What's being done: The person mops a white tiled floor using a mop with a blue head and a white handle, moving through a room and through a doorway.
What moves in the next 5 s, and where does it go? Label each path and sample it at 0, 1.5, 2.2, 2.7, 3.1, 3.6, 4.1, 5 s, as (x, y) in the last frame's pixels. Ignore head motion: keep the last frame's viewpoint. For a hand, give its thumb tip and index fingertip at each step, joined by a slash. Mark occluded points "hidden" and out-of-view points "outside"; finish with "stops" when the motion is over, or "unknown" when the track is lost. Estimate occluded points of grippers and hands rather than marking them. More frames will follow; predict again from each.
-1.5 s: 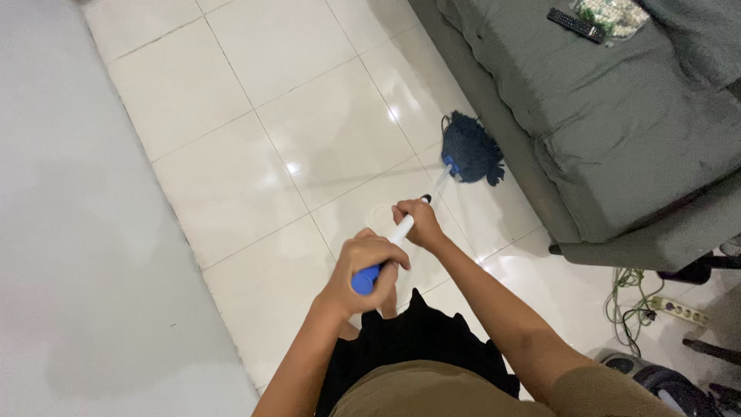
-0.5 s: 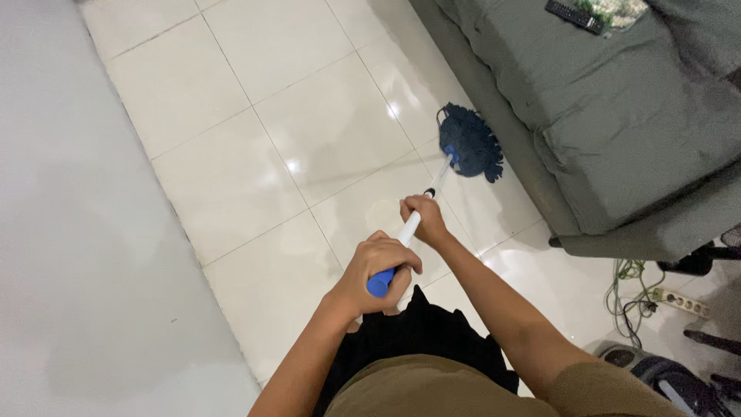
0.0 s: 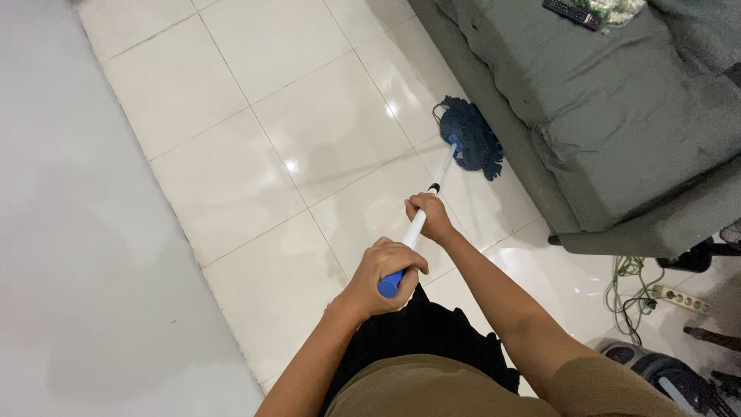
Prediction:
mop with blue head and white handle: (434, 188) (407, 171) (392, 196) (407, 167) (392, 201) (404, 165) (406, 175) (417, 166)
left hand: (412, 273)/(422, 275) (379, 242)/(389, 243) (355, 261)/(367, 264) (365, 231)/(376, 227) (335, 258)/(348, 258) (352, 233)/(362, 234) (366, 247)/(376, 250) (385, 247)/(395, 245)
right hand: (406, 203)/(415, 212) (385, 188)/(396, 198) (367, 211)/(382, 219) (384, 186)/(394, 191) (363, 213)/(377, 221) (379, 185)/(392, 192) (383, 189)/(395, 200) (398, 186)/(409, 191)

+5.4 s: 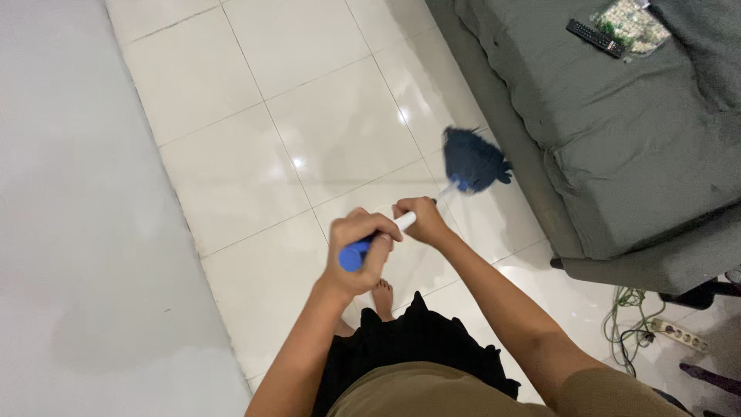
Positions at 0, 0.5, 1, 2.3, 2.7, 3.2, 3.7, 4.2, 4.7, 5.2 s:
mop with blue head and white handle: (433, 202) (442, 185) (310, 224) (337, 223) (455, 223) (324, 180) (225, 205) (225, 224) (348, 193) (409, 178)
left hand: (383, 237)/(396, 242) (405, 260)/(416, 255) (198, 273)/(220, 273) (190, 263)/(204, 256) (385, 282)/(389, 268) (188, 215)/(201, 219) (200, 175)/(222, 171) (213, 199)/(220, 201) (270, 246)/(288, 237) (385, 233)/(392, 232)
right hand: (394, 212)/(403, 220) (415, 207)/(422, 208) (289, 230)/(279, 223) (297, 230)/(290, 222) (419, 242)/(419, 243) (276, 205)/(278, 205) (190, 216)/(181, 210) (196, 235)/(192, 224) (317, 217)/(326, 218) (377, 206)/(394, 212)

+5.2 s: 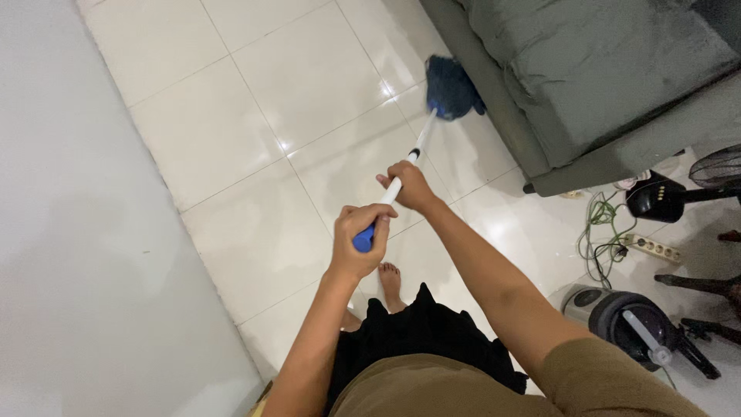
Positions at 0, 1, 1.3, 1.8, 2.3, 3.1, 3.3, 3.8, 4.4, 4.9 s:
mop with blue head and white handle: (415, 153) (420, 153) (417, 154) (420, 168) (411, 175) (376, 220) (388, 213) (422, 149) (280, 225) (238, 232)
left hand: (385, 217)/(393, 217) (403, 234)/(411, 228) (401, 233)/(407, 227) (371, 221)/(384, 218) (379, 242)/(389, 241) (278, 220)/(296, 218) (296, 240)/(315, 234) (384, 232)/(391, 230) (137, 276)/(166, 261) (267, 226)/(276, 221)
right hand: (379, 179)/(397, 186) (396, 199)/(407, 199) (394, 197)/(408, 198) (379, 190)/(392, 198) (377, 201)/(394, 208) (321, 214)/(329, 224) (333, 203)/(347, 218) (385, 178)/(399, 182) (230, 249)/(229, 241) (227, 233)/(214, 235)

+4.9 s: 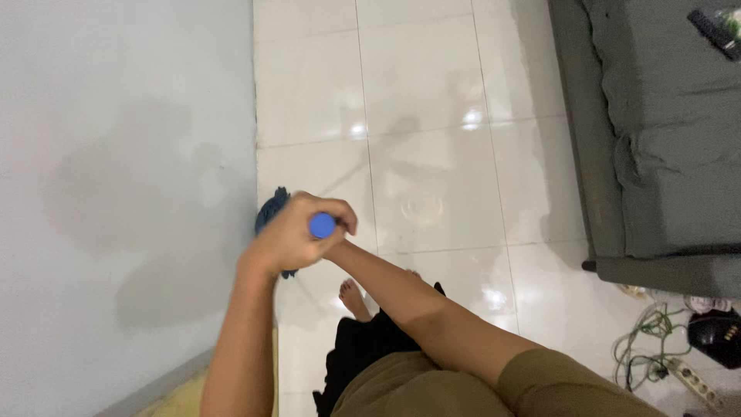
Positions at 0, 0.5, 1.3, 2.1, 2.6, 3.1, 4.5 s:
mop with blue head and white handle: (301, 228) (363, 222) (480, 229) (317, 239) (374, 225) (479, 198) (301, 191)
left hand: (340, 232)/(348, 232) (238, 236)/(256, 232) (404, 267)/(411, 261) (313, 241)/(344, 226) (297, 215)/(315, 202) (433, 230)/(440, 222) (295, 174)/(317, 163)
right hand: (284, 225)/(272, 222) (309, 223)/(312, 227) (434, 244)/(441, 249) (277, 245)/(277, 241) (324, 233)/(320, 232) (442, 223)/(446, 224) (275, 205)/(272, 197)

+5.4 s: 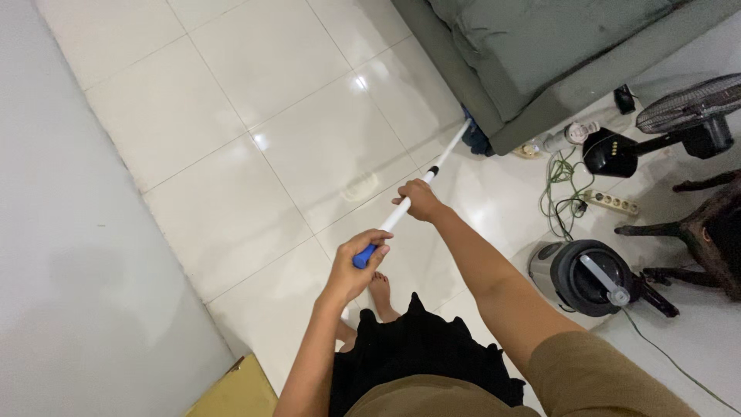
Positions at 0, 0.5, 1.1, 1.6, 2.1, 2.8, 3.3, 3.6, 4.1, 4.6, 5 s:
mop with blue head and white handle: (433, 170) (367, 211) (404, 182) (282, 249) (157, 320) (235, 286) (414, 206) (372, 202) (193, 257) (171, 264) (311, 230)
left hand: (387, 250)/(390, 238) (266, 252)/(285, 241) (347, 253)/(355, 249) (121, 332)/(145, 322) (158, 318)/(173, 310) (48, 390)/(65, 374) (346, 267)/(354, 263) (284, 267)/(291, 265) (35, 296)/(74, 274) (109, 275)/(126, 265) (163, 264)/(175, 260)
right hand: (394, 201)/(405, 202) (312, 227)/(326, 232) (366, 206)/(380, 210) (239, 272)/(245, 270) (151, 323)/(159, 328) (213, 300)/(204, 293) (379, 227)/(390, 231) (336, 229)/(343, 229) (155, 270)/(155, 264) (151, 259)/(137, 250) (269, 235)/(257, 224)

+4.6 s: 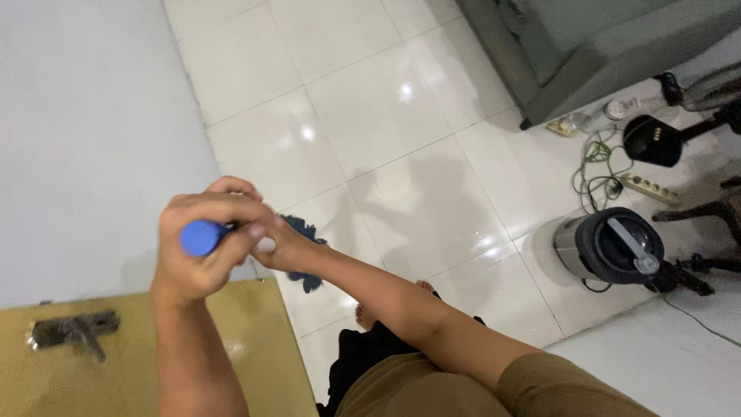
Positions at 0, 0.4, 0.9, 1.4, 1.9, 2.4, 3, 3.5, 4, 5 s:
mop with blue head and white handle: (273, 246) (391, 232) (514, 220) (456, 216) (323, 258) (323, 255) (487, 221) (477, 211) (357, 227) (435, 204)
left hand: (251, 228)/(265, 222) (290, 226)/(301, 223) (466, 257)/(474, 254) (378, 211)/(389, 209) (327, 221)/(342, 213) (314, 223)/(320, 218) (418, 234)/(428, 233) (412, 234)/(420, 231) (293, 180)/(315, 174) (376, 214)/(391, 208)
right hand: (246, 248)/(236, 239) (342, 242)/(332, 232) (472, 238)/(481, 244) (407, 230)/(411, 233) (291, 280)/(284, 272) (300, 269)/(288, 258) (445, 242)/(445, 241) (437, 241)/(437, 241) (321, 256)/(322, 256) (396, 232)/(401, 234)

